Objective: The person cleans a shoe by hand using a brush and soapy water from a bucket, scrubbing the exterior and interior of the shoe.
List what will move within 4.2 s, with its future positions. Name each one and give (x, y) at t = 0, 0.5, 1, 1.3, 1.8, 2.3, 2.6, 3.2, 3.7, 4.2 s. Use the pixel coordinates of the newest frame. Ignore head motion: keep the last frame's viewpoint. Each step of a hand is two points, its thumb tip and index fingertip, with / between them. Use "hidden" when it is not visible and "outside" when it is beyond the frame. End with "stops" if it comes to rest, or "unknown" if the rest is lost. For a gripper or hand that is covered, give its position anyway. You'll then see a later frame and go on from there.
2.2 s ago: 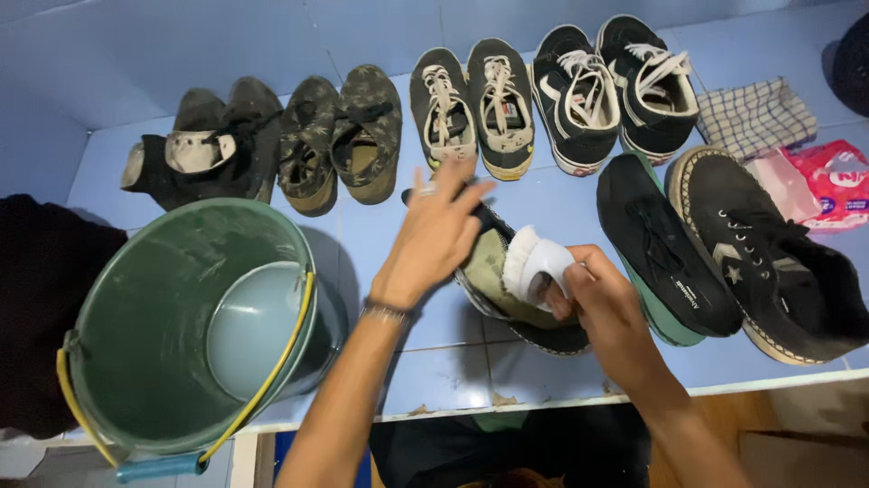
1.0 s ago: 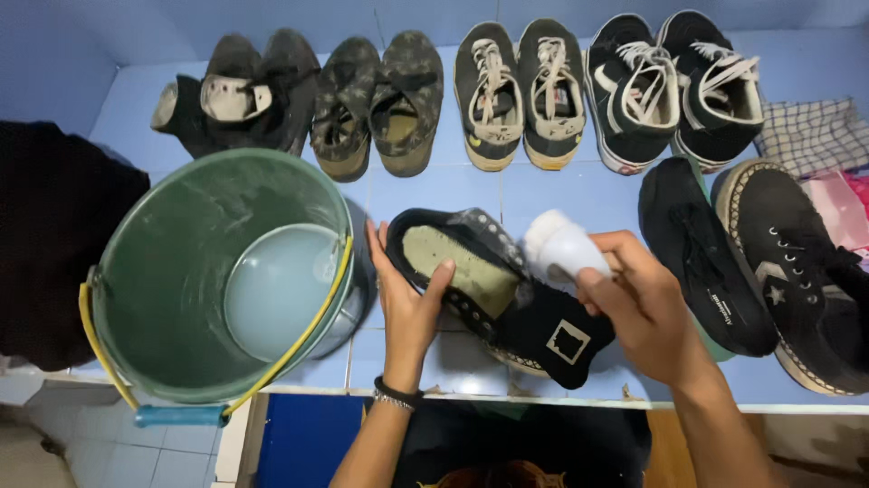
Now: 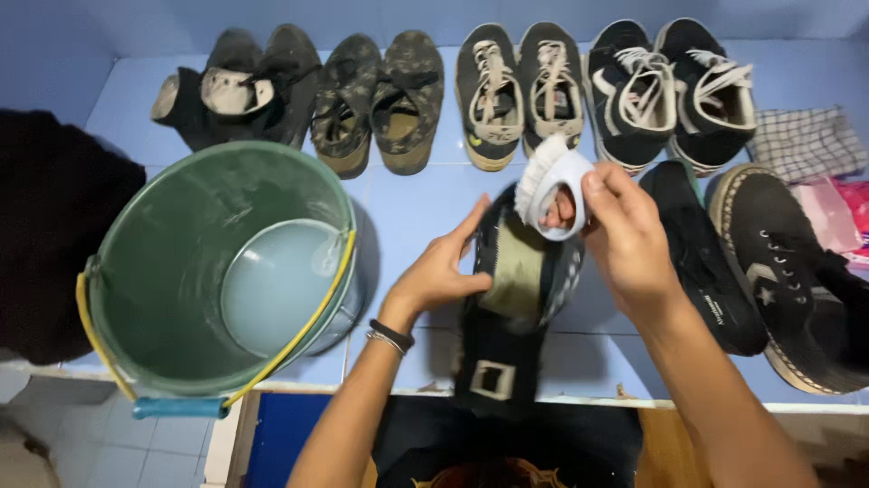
white scrub brush: (554, 190) (523, 253) (486, 293) (491, 286) (491, 264) (489, 275) (492, 256) (501, 214) (473, 231) (486, 214)
left hand: (493, 286)/(484, 197) (470, 302)/(470, 262) (462, 309)/(469, 266) (467, 311)/(467, 259) (466, 308)/(463, 252) (469, 309)/(464, 260) (466, 303)/(463, 254) (470, 303)/(463, 252) (467, 300)/(465, 260) (468, 300)/(461, 267)
right hand: (587, 185)/(567, 201) (537, 267)/(542, 277) (515, 288)/(490, 276) (515, 287)/(499, 287) (519, 280)/(493, 265) (519, 292)/(512, 287) (525, 268)/(507, 273) (504, 205)/(509, 227) (479, 229)/(485, 240) (491, 221)/(500, 230)

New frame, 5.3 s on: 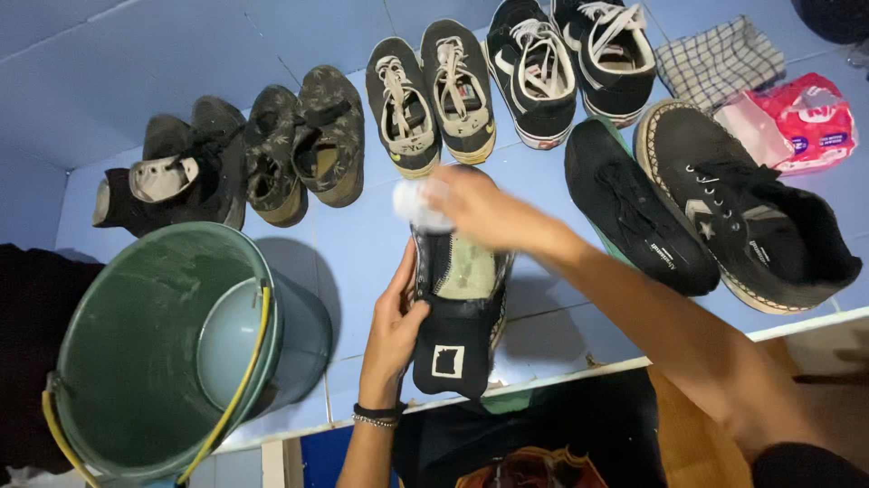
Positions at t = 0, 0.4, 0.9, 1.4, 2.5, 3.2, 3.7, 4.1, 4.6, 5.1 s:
white scrub brush: (421, 203) (420, 238) (428, 217) (422, 254) (439, 280) (437, 298) (442, 292) (444, 232) (437, 258) (432, 303)
left hand: (426, 318)/(417, 260) (428, 321)/(420, 270) (434, 314)/(418, 256) (456, 343)/(425, 273) (454, 337)/(436, 269) (450, 341)/(427, 267) (453, 344)/(427, 261) (457, 339)/(433, 257) (453, 341)/(432, 259) (458, 340)/(442, 266)
right hand: (422, 193)/(425, 198) (437, 231)/(446, 218) (434, 235)/(437, 238) (432, 257)/(442, 269) (450, 281)/(461, 286) (454, 294)/(448, 288) (458, 287)/(446, 273) (454, 251)/(461, 249) (453, 257)/(454, 256) (451, 265)/(445, 274)

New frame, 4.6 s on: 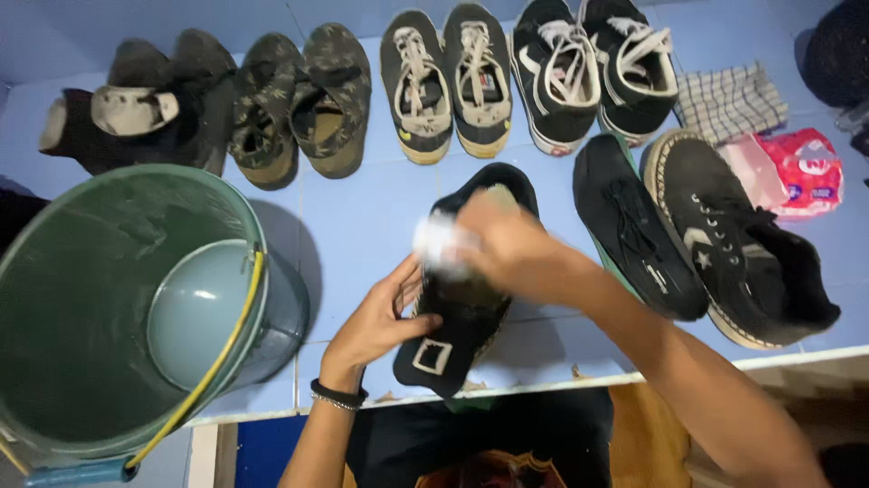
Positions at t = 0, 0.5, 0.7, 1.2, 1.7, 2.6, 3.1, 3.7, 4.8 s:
white scrub brush: (443, 243) (432, 289) (430, 268) (460, 245) (452, 257) (442, 256) (443, 271) (441, 276) (437, 246)
left hand: (444, 331)/(433, 244) (447, 331)/(441, 253) (444, 326)/(435, 255) (445, 327)/(432, 245) (447, 325)/(425, 240) (449, 328)/(428, 245) (448, 333)/(432, 249) (457, 333)/(418, 251) (442, 310)/(396, 256)
right hand: (462, 244)/(459, 244) (460, 252)/(448, 261) (461, 262)/(445, 246) (480, 256)/(456, 248) (467, 234)/(470, 233) (470, 259)/(473, 287) (446, 296)/(468, 294) (436, 287)/(446, 276) (429, 233)/(446, 234)

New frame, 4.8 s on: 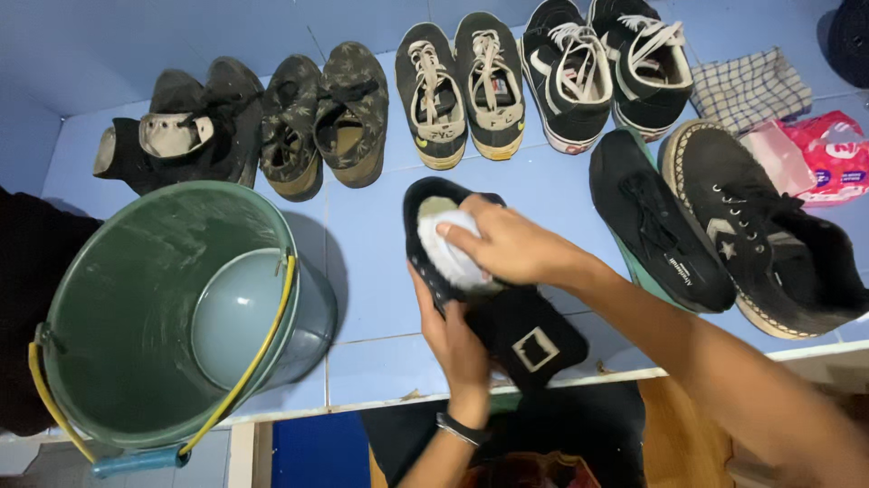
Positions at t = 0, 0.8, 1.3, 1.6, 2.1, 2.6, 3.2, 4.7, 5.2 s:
black unlaced sneaker: (486, 287) (482, 284) (491, 291) (487, 288) (489, 288) (489, 291) (495, 290) (505, 296) (494, 292)
white scrub brush: (455, 249) (442, 269) (451, 284) (449, 284) (448, 277) (434, 254) (454, 285) (460, 291) (435, 262)
left hand: (462, 311)/(415, 261) (448, 319)/(406, 275) (447, 319)/(403, 274) (451, 322)/(403, 276) (444, 320)/(401, 277) (448, 320)/(404, 275) (429, 298)/(402, 277) (439, 304)/(406, 273) (432, 304)/(398, 276)
right hand: (446, 236)/(463, 238) (431, 248)/(456, 260) (431, 267)/(458, 273) (431, 271)/(447, 269) (431, 267)/(444, 250) (432, 240)/(432, 234) (440, 269)/(449, 262) (445, 276)/(453, 269) (432, 261)/(436, 258)

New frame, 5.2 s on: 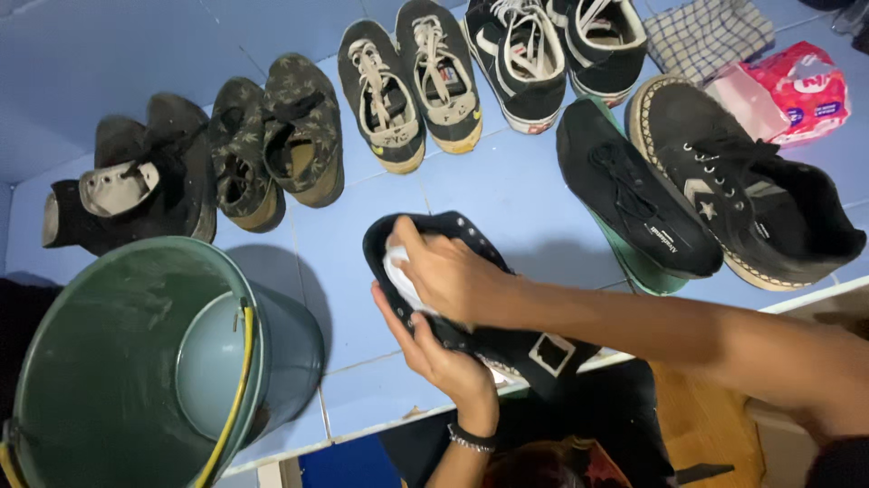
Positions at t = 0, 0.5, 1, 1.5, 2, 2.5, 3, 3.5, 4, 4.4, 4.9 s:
black unlaced sneaker: (472, 301) (470, 308) (480, 310) (466, 309) (470, 316) (459, 304) (471, 282) (483, 268) (466, 263) (465, 276) (462, 267)
white scrub brush: (409, 277) (432, 309) (432, 302) (398, 282) (427, 255) (539, 341) (505, 284) (477, 300) (442, 272) (468, 320) (438, 270)
left hand: (411, 323)/(373, 297) (407, 328)/(368, 302) (405, 326)/(370, 302) (398, 328)/(366, 306) (388, 338)/(335, 320) (410, 257)/(384, 257) (438, 333)/(403, 294) (472, 334)/(422, 285) (470, 343)/(417, 294) (443, 339)/(408, 300) (420, 351)/(403, 292)
right hand: (406, 276)/(410, 271) (430, 305)/(435, 298) (422, 297)/(433, 291) (404, 289)/(407, 275) (446, 248)/(436, 213) (570, 352)/(579, 324) (527, 272)/(520, 252) (464, 275)/(458, 250) (440, 269)/(447, 257) (445, 296)/(459, 294) (428, 272)/(431, 254)

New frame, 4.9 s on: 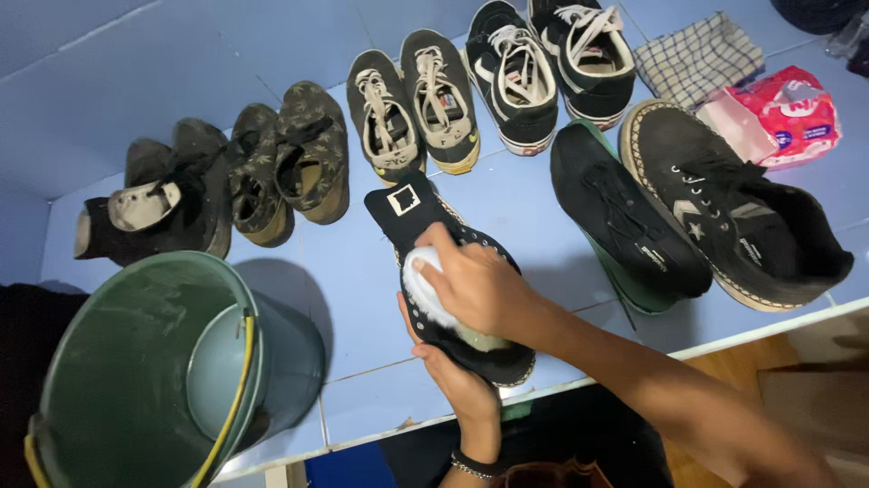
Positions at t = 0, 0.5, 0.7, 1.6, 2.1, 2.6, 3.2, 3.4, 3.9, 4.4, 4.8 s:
white scrub brush: (432, 286) (439, 305) (453, 336) (421, 304) (418, 286) (427, 268) (421, 294) (420, 324) (421, 281) (418, 251) (416, 322)
left hand: (412, 363)/(401, 307) (410, 372)/(402, 314) (401, 375)/(402, 309) (447, 358)/(425, 308) (442, 360)/(426, 311) (443, 357)/(428, 303) (442, 356)/(421, 310) (442, 352)/(429, 314) (441, 355)/(427, 313) (443, 354)/(417, 301) (442, 360)/(433, 322)
right hand: (422, 288)/(427, 270) (423, 301)/(422, 290) (430, 320)/(433, 312) (410, 322)/(410, 291) (413, 312)/(417, 285) (414, 297)/(422, 274) (412, 322)/(416, 298) (414, 337)/(411, 311) (411, 315)/(413, 293) (406, 306)/(409, 277) (410, 335)/(409, 314)

